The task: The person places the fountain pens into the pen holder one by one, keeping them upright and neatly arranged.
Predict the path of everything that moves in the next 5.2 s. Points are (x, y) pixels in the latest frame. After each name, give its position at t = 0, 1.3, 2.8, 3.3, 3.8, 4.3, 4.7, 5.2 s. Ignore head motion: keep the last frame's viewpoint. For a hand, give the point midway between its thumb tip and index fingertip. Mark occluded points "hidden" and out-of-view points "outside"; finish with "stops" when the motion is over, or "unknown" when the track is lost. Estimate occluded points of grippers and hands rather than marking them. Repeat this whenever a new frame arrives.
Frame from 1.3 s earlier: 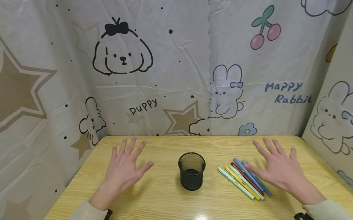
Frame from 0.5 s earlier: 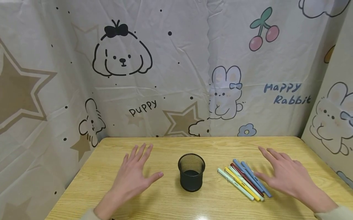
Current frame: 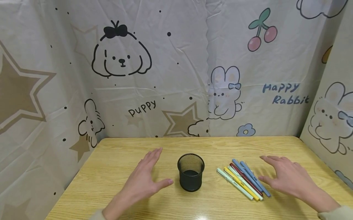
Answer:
left hand: (167, 162) (187, 164) (189, 166) stops
right hand: (256, 166) (252, 177) stops

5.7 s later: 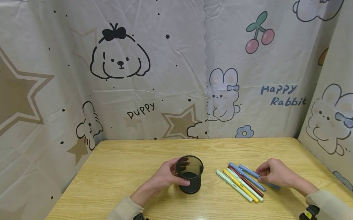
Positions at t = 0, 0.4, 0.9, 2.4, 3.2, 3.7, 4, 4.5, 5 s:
blue fountain pen: (259, 177) (259, 174) (255, 170) (237, 162) (228, 156) (220, 152) (216, 149) (207, 146) (198, 147)
right hand: (254, 176) (254, 173) (249, 169) (234, 159) (226, 155) (218, 152) (214, 151) (204, 147) (195, 149)

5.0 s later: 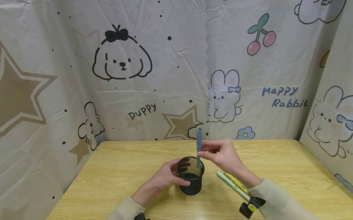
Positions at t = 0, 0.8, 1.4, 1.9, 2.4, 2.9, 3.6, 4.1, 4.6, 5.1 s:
blue fountain pen: (199, 149) (192, 155) (190, 159) (189, 161) (188, 162) (188, 170) stops
right hand: (197, 150) (190, 155) (188, 158) (187, 160) (186, 161) (206, 154) (241, 164) (244, 169) (245, 174) (245, 176)

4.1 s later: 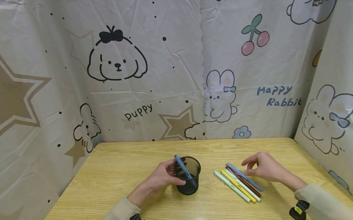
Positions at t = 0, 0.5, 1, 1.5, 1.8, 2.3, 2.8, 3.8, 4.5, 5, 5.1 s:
right hand: (240, 168) (241, 173) (241, 175) (242, 175) stops

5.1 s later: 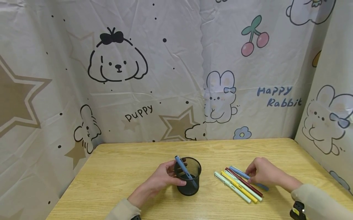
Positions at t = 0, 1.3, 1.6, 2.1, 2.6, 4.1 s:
blue fountain pen: (249, 178) (250, 177) (250, 176) (249, 174) (248, 173) (239, 166)
right hand: (244, 178) (245, 176) (245, 174) (245, 173) (244, 170) (235, 164)

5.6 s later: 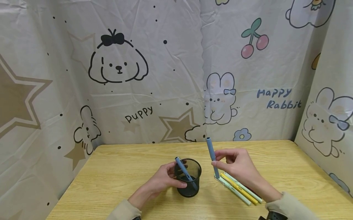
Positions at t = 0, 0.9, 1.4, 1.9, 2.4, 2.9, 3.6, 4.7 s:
blue fountain pen: (213, 158) (200, 151) (196, 152) (193, 155) (193, 158) (192, 160) (184, 174) (184, 174)
right hand: (210, 158) (197, 152) (193, 152) (191, 155) (191, 158) (190, 159) (207, 156) (233, 165)

